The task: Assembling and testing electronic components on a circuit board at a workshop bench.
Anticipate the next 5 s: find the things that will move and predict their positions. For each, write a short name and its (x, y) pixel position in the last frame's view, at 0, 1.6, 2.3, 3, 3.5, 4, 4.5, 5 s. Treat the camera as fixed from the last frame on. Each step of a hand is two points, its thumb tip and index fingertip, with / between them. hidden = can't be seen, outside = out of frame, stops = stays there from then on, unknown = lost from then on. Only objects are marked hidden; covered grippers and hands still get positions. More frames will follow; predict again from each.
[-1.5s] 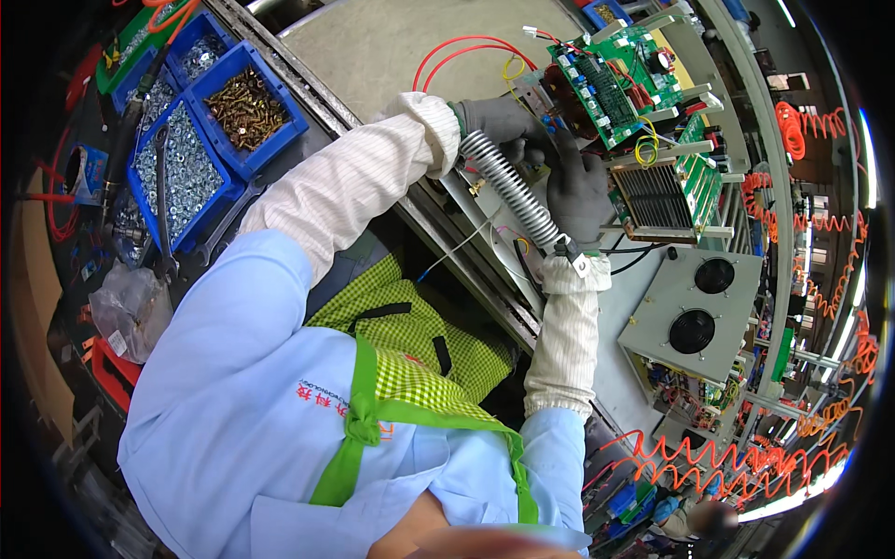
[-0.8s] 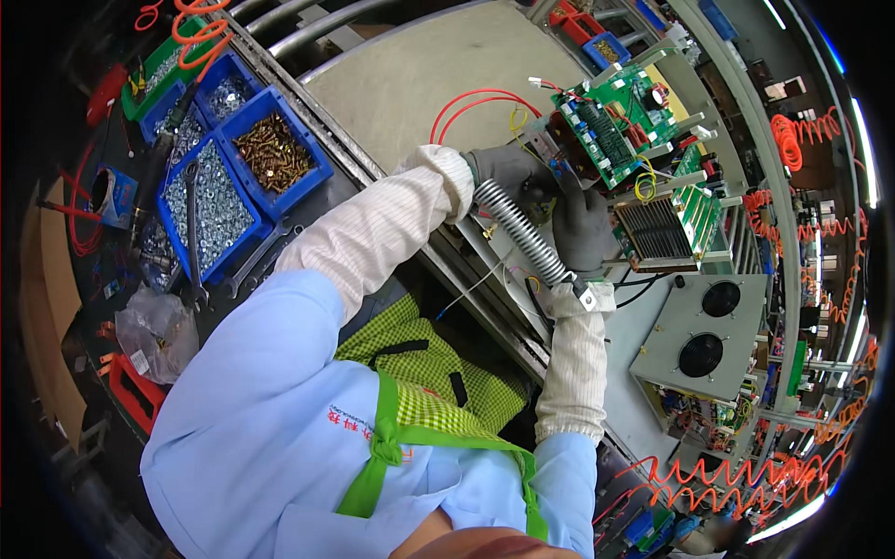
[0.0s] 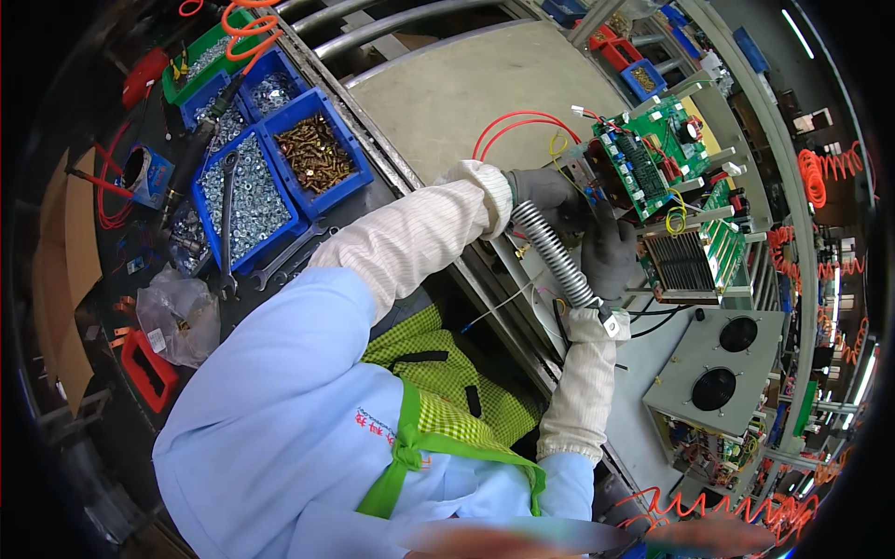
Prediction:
left hand: (574, 230)/(583, 224) (561, 221)/(586, 218) (568, 224)/(578, 220) (566, 215)/(580, 215) (591, 214)/(588, 220) (590, 217)/(589, 226) (589, 218)/(585, 225) (603, 225)/(625, 191)

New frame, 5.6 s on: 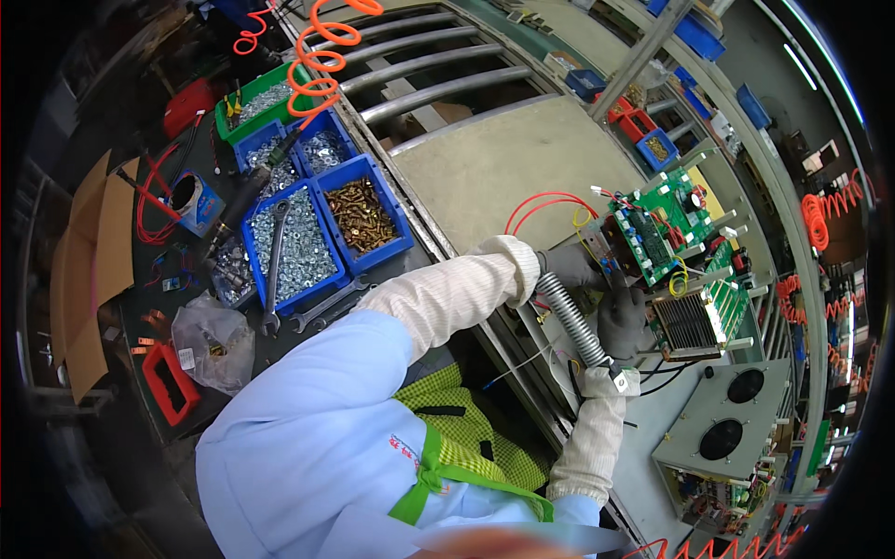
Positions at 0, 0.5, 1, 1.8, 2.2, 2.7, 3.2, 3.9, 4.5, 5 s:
left hand: (616, 291)/(635, 262) (615, 284)/(637, 257) (611, 286)/(629, 267) (609, 286)/(623, 272) (602, 291)/(620, 276) (598, 288)/(614, 279) (576, 290)/(598, 289) (584, 293)/(595, 298) (587, 292)/(601, 298) (594, 296)/(601, 297)

